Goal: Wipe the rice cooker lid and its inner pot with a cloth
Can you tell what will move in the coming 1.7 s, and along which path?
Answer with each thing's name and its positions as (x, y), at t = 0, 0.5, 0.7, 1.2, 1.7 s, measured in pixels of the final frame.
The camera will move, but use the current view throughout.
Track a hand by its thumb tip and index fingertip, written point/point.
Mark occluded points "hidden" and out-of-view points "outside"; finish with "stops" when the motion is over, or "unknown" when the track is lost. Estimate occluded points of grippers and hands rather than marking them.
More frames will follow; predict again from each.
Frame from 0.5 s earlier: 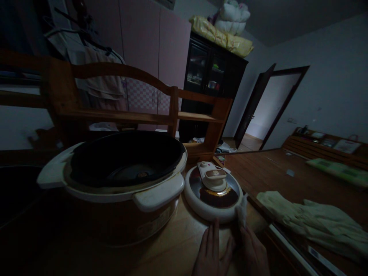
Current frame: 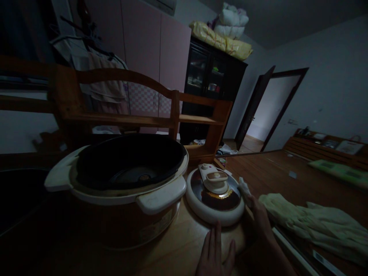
small white wiping cloth: (244, 190) (235, 182) (232, 178) (233, 185) (235, 185)
left hand: (228, 253)/(235, 238) (227, 249)/(233, 238) (227, 250)/(234, 238) (228, 250)/(234, 238) (230, 243)/(236, 231)

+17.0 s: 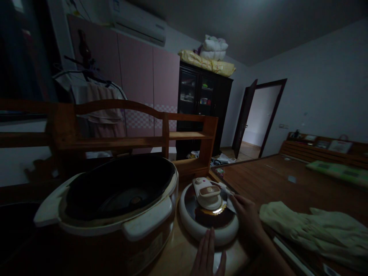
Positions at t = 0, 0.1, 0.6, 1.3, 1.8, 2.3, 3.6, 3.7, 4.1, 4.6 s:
small white wiping cloth: (230, 199) (225, 194) (226, 194) (239, 216) (242, 228) (240, 193) (224, 187) (224, 188) (225, 188) (229, 189)
right hand: (233, 198)/(230, 195) (227, 193)/(223, 190) (228, 200)/(223, 193) (241, 216)/(235, 205) (245, 225)/(239, 213) (244, 192)/(240, 188) (229, 190)/(227, 189) (230, 190)/(227, 190) (231, 189)/(228, 190) (236, 189)/(233, 192)

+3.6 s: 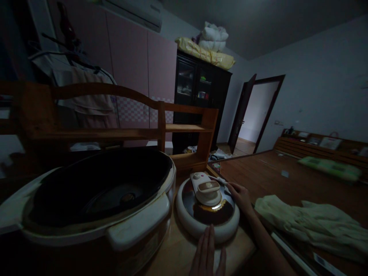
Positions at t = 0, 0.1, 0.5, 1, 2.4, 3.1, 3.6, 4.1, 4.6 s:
small white wiping cloth: (223, 182) (223, 183) (224, 183) (228, 184) (225, 184) (224, 185) (236, 217) (226, 185) (225, 190)
right hand: (229, 185)/(225, 184) (229, 185)/(226, 184) (231, 184)/(227, 185) (236, 184)/(232, 187) (230, 185)/(228, 185) (229, 188)/(225, 185) (240, 216)/(236, 205) (233, 190)/(228, 182) (228, 192)/(223, 184)

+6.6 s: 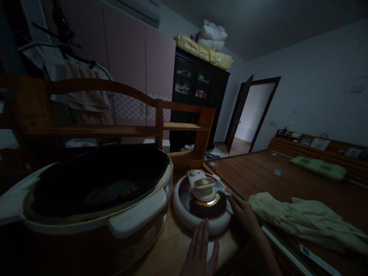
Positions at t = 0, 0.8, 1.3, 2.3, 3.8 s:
small white wiping cloth: (228, 201) (231, 207) (233, 216) (221, 182) (229, 201)
right hand: (230, 199)/(226, 189) (232, 206)/(229, 195) (235, 214)/(232, 200) (227, 186)/(222, 182) (233, 209)/(226, 197)

